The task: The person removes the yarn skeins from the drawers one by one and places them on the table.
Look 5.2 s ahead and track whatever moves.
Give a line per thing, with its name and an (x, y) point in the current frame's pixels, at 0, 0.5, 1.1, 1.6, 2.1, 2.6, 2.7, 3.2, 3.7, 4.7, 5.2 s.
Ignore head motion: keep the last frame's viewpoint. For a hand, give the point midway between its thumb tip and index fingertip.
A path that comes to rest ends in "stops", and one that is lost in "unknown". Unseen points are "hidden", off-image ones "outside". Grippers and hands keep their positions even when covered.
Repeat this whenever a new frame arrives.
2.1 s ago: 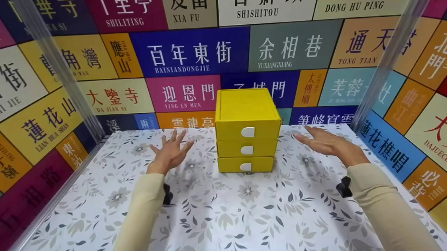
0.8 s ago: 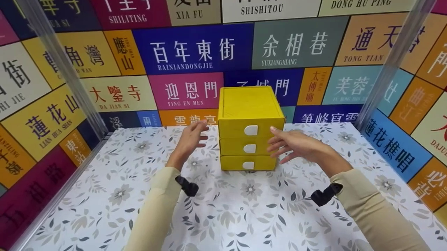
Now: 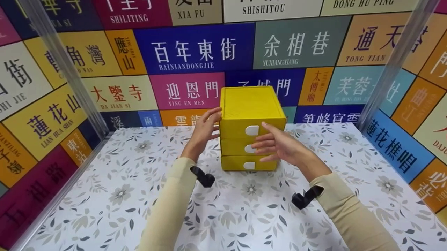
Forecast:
yellow drawer with white handle: (252, 128) (252, 128) (253, 128) (253, 129) (254, 131) (254, 133) (255, 134) (255, 135) (256, 137) (258, 144) (260, 148)
right hand: (263, 129) (256, 129) (257, 128) (257, 128) (258, 131) (259, 136) (259, 137) (260, 142) (261, 145) (263, 160) (265, 166)

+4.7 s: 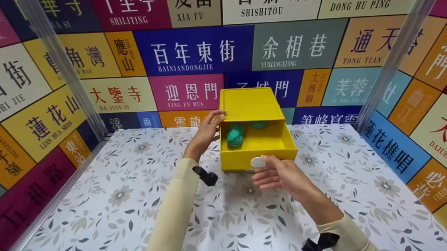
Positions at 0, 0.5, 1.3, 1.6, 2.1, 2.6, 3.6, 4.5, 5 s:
yellow drawer with white handle: (257, 145) (259, 148) (259, 151) (259, 152) stops
oblong green yarn skein: (235, 136) (235, 136) (235, 136) (235, 136) (235, 136) (235, 136) (235, 136) (231, 149) (231, 151)
right hand: (262, 161) (264, 167) (265, 176) (265, 179) (267, 183) (264, 168) (246, 129) (235, 136) (231, 140)

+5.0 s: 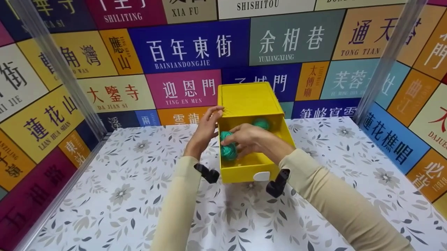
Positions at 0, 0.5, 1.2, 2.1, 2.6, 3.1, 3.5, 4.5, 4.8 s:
oblong green yarn skein: (228, 146) (239, 134) (274, 113) (309, 125) (312, 142) (310, 157) (310, 165) stops
right hand: (230, 135) (242, 124) (275, 103) (310, 114) (314, 132) (313, 147) (312, 153) (316, 124) (307, 111)

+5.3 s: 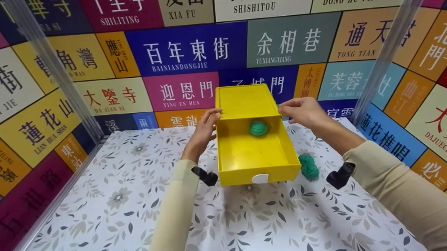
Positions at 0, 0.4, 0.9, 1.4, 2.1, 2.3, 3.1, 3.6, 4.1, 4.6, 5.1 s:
round green yarn ball: (258, 128) (258, 128) (258, 129) (257, 130) (263, 148) (266, 150) (268, 135) (269, 154) (272, 157) (276, 145) (292, 133)
right hand: (283, 107) (265, 117) (258, 127) (257, 130) (260, 144) (262, 148) (269, 131) (267, 139) (270, 157) (275, 142) (291, 128)

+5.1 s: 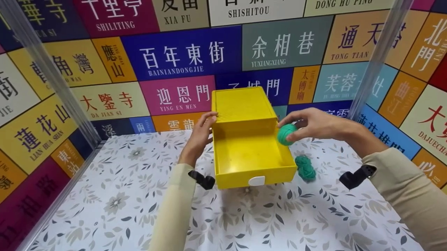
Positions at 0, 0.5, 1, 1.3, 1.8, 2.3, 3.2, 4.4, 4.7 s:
round green yarn ball: (287, 135) (302, 136) (318, 143) (326, 149) (330, 163) (333, 172) stops
right hand: (286, 130) (303, 131) (319, 137) (327, 142) (332, 154) (334, 156) (320, 128) (266, 186) (262, 181)

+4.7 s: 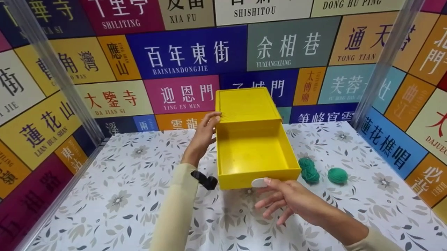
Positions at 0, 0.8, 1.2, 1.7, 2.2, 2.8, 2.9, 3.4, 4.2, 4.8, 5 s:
yellow drawer with white handle: (257, 155) (254, 152) (254, 149) (253, 147) (252, 143) (250, 138) (250, 138) (248, 133) stops
right hand: (265, 183) (259, 174) (258, 166) (259, 159) (257, 152) (254, 141) (254, 139) (253, 132) (252, 130) (257, 135) (261, 141)

